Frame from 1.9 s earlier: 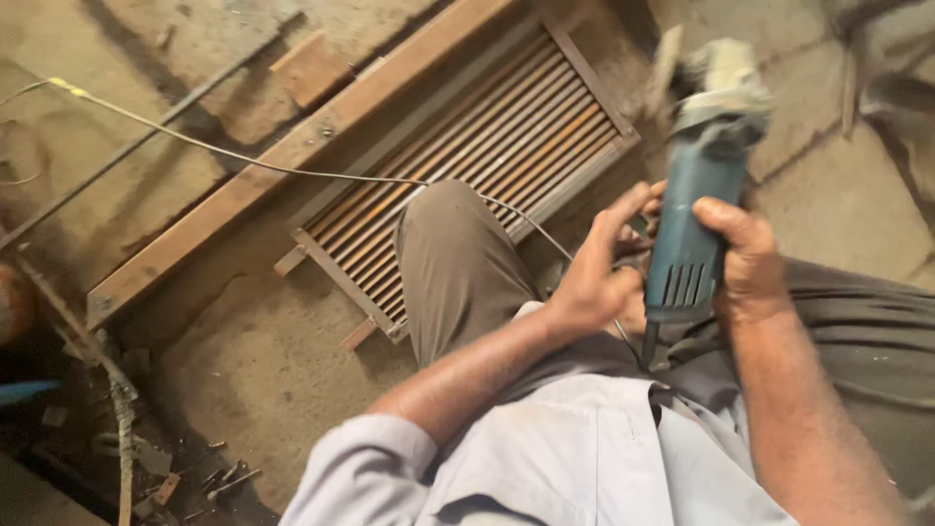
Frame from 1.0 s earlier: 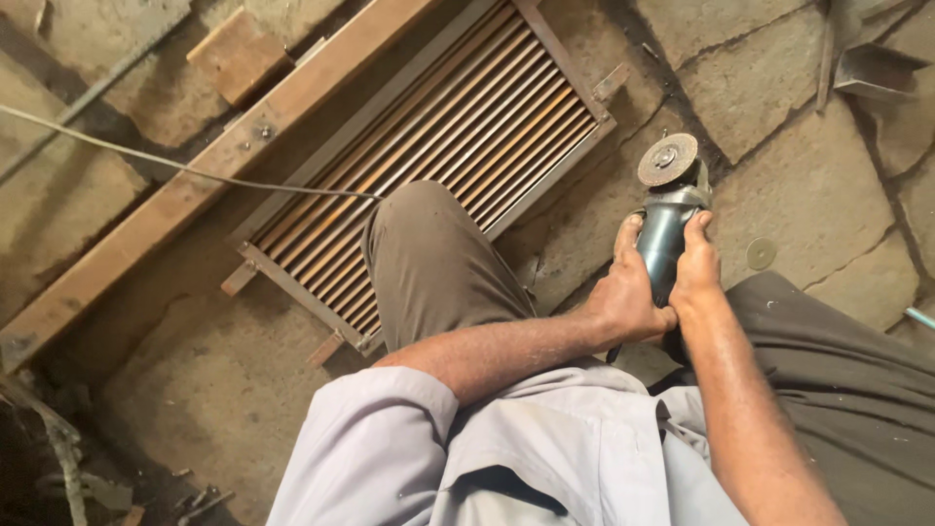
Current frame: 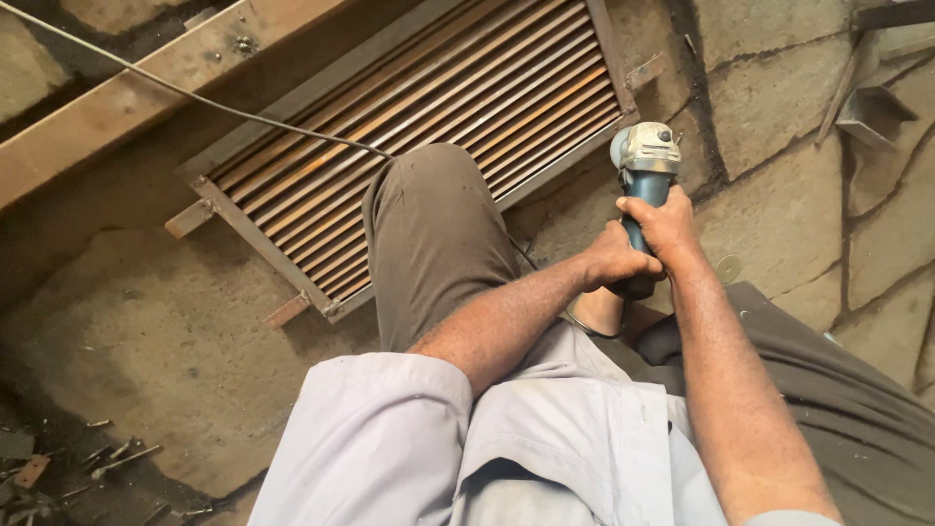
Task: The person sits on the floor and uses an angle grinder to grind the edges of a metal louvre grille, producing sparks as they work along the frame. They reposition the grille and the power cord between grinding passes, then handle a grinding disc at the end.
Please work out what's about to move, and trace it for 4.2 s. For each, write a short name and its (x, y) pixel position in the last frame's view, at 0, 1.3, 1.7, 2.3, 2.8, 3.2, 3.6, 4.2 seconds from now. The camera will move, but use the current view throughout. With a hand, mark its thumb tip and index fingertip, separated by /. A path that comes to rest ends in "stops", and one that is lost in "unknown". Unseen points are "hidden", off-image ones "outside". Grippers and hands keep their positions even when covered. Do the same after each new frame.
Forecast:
teal angle grinder: (644, 202) (647, 201) (649, 195) (655, 184) (652, 180) (651, 169) (647, 157) (651, 154)
left hand: (659, 271)/(647, 244) (666, 268)/(655, 249) (664, 266)/(631, 237) (658, 264)/(617, 186) (660, 258)/(614, 177) (662, 248)/(621, 165) (661, 240)/(614, 161) (660, 239)/(620, 161)
right hand: (619, 195)/(644, 186) (616, 192)/(648, 172) (618, 182)/(653, 173) (626, 172)/(656, 172) (621, 167)/(655, 166) (618, 153)/(655, 136) (615, 147)/(647, 127) (623, 144)/(658, 143)

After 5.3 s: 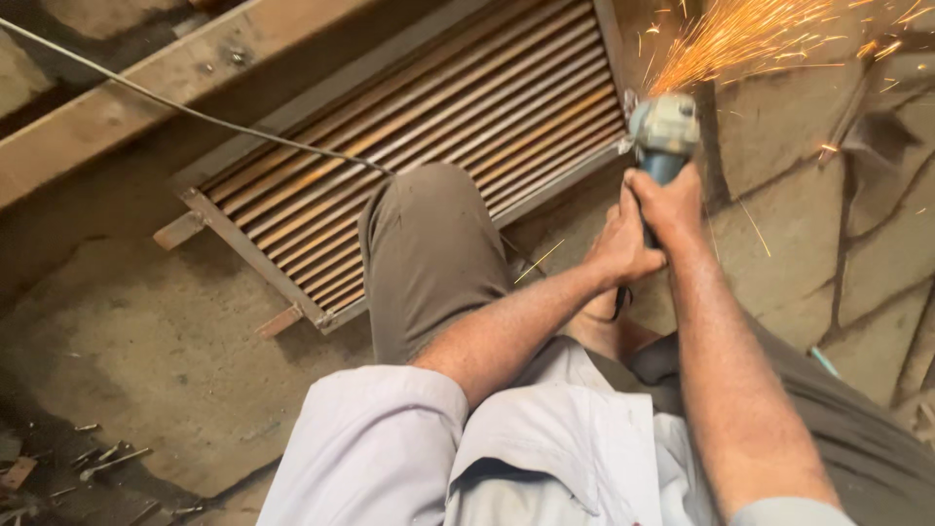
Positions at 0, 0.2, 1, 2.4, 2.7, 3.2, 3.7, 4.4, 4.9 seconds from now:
teal angle grinder: (660, 172) (650, 167) (655, 195) (655, 157) (653, 181) (648, 123) (641, 83) (646, 45) (644, 19)
left hand: (669, 256)/(620, 174) (665, 247)/(608, 169) (669, 272)/(616, 192) (658, 245)/(621, 151) (665, 267)/(618, 184) (666, 216)/(607, 137) (672, 174)/(601, 100) (668, 148)/(605, 67) (664, 124)/(601, 37)
right hand: (624, 161)/(658, 151) (615, 156)/(653, 140) (623, 179)/(659, 179) (627, 142)/(655, 145) (626, 169)/(656, 159) (612, 122)/(655, 100) (607, 87)/(649, 54) (606, 44)/(655, 4) (603, 20)/outside

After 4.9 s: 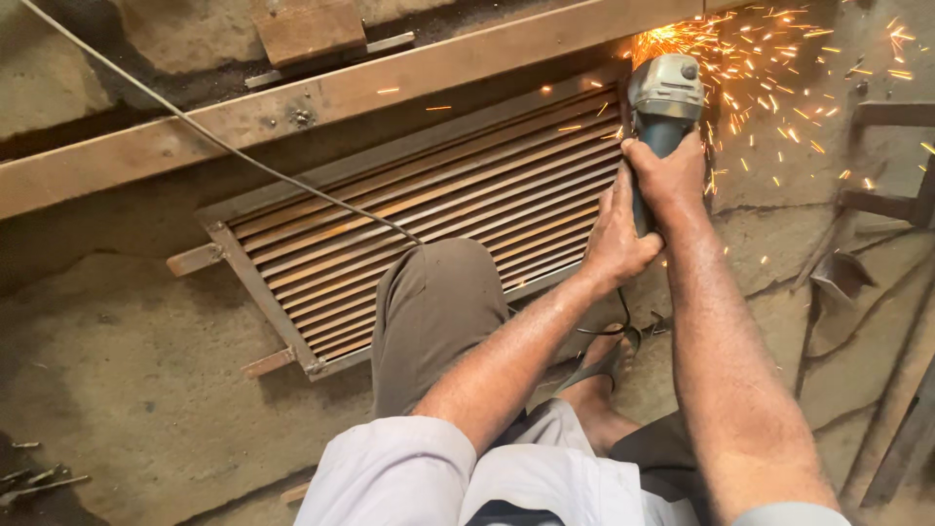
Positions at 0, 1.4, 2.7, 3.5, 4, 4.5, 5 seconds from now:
teal angle grinder: (659, 142) (652, 152) (654, 151) (657, 134) (654, 136) (667, 141) (628, 142)
left hand: (664, 233)/(620, 149) (665, 243)/(611, 169) (664, 245)/(613, 168) (667, 228)/(617, 149) (660, 233)/(617, 154) (665, 235)/(626, 155) (651, 234)/(592, 173)
right hand: (623, 136)/(659, 119) (616, 154)/(660, 111) (618, 152)/(658, 124) (617, 131)/(662, 96) (619, 140)/(660, 113) (629, 131)/(676, 109) (598, 154)/(671, 101)

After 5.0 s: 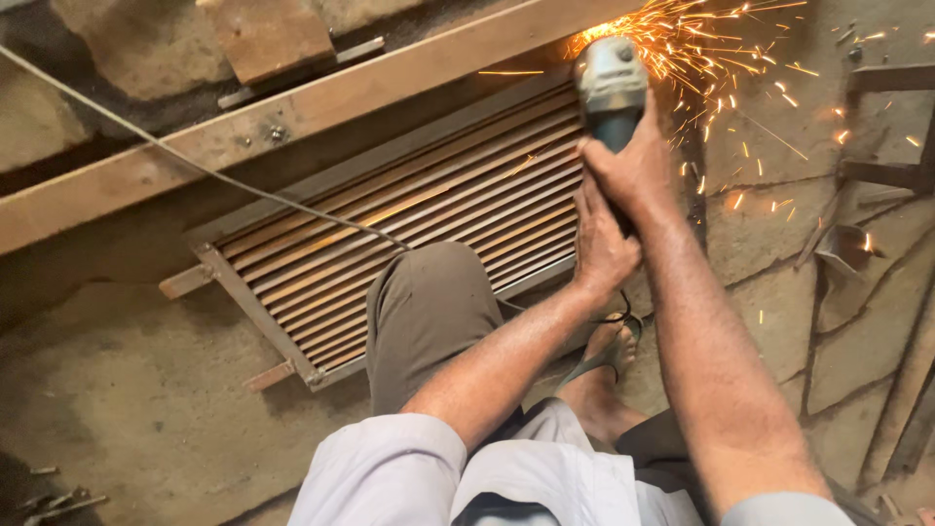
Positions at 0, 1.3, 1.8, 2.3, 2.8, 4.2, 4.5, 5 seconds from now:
teal angle grinder: (615, 129) (646, 297) (637, 279) (641, 278) stops
left hand: (646, 221)/(582, 163) (642, 372)/(615, 301) (643, 356)/(607, 285) (652, 359)/(614, 279) (647, 363)/(609, 282) (651, 368)/(610, 286) stops
right hand: (585, 144)/(657, 84) (624, 284)/(644, 286) (613, 272)/(648, 258) (617, 275)/(651, 261) (615, 278)/(650, 259) (617, 280)/(651, 263) (617, 285)/(651, 274) (619, 285)/(652, 267)

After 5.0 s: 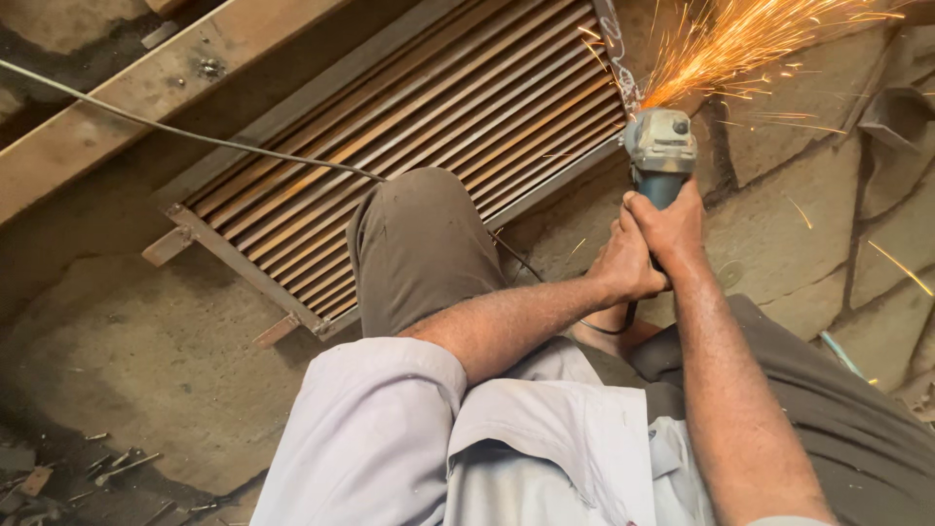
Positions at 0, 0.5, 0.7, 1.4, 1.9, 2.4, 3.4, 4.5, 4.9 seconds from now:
teal angle grinder: (659, 190) (664, 198) (665, 193) (657, 160) (656, 152) (685, 230) (462, 66) (307, 115) (296, 112)
grinder power cord: (250, 149) (250, 149) (250, 149) (250, 149) (250, 149) (250, 149) (191, 325) (241, 355) (241, 355)
left hand: (675, 281)/(628, 204) (676, 284)/(631, 205) (671, 285)/(630, 207) (676, 250)/(617, 173) (677, 242)/(619, 168) (669, 302)/(665, 222) (210, 255)/(184, 266) (394, 175)/(350, 103) (394, 149)/(322, 84)
right hand: (630, 195)/(666, 170) (634, 198)/(670, 188) (637, 192)/(670, 185) (627, 163)/(665, 147) (624, 156)/(667, 127) (678, 205)/(682, 206) (439, 90)/(440, 41) (305, 147)/(268, 92) (285, 154)/(233, 99)

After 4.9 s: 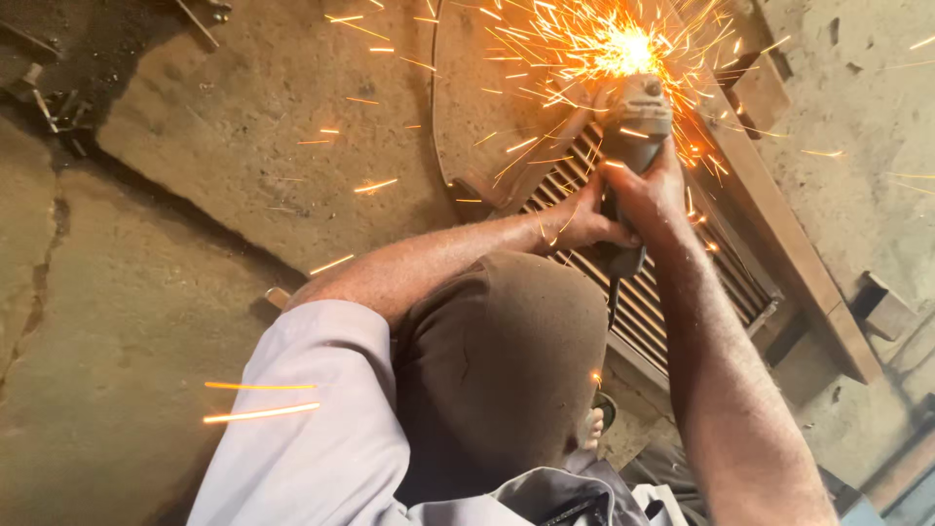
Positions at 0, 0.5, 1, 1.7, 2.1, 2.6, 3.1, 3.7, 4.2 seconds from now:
teal angle grinder: (631, 165) (634, 159) (629, 160) (634, 167) (630, 157) (634, 164) (634, 155) (622, 173) (560, 274)
left hand: (633, 242)/(626, 176) (640, 235)/(632, 153) (639, 235)/(632, 157) (632, 241)/(637, 173) (630, 237)/(633, 172) (634, 245)/(628, 173) (634, 232)/(638, 167) (599, 264)/(614, 192) (395, 261)/(401, 233)
right hand: (605, 162)/(633, 121) (608, 149)/(642, 115) (601, 151)/(635, 113) (604, 160)/(642, 123) (604, 152)/(642, 126) (607, 159)/(638, 135) (607, 145)/(638, 120) (593, 163)/(623, 124) (542, 276)/(563, 247)

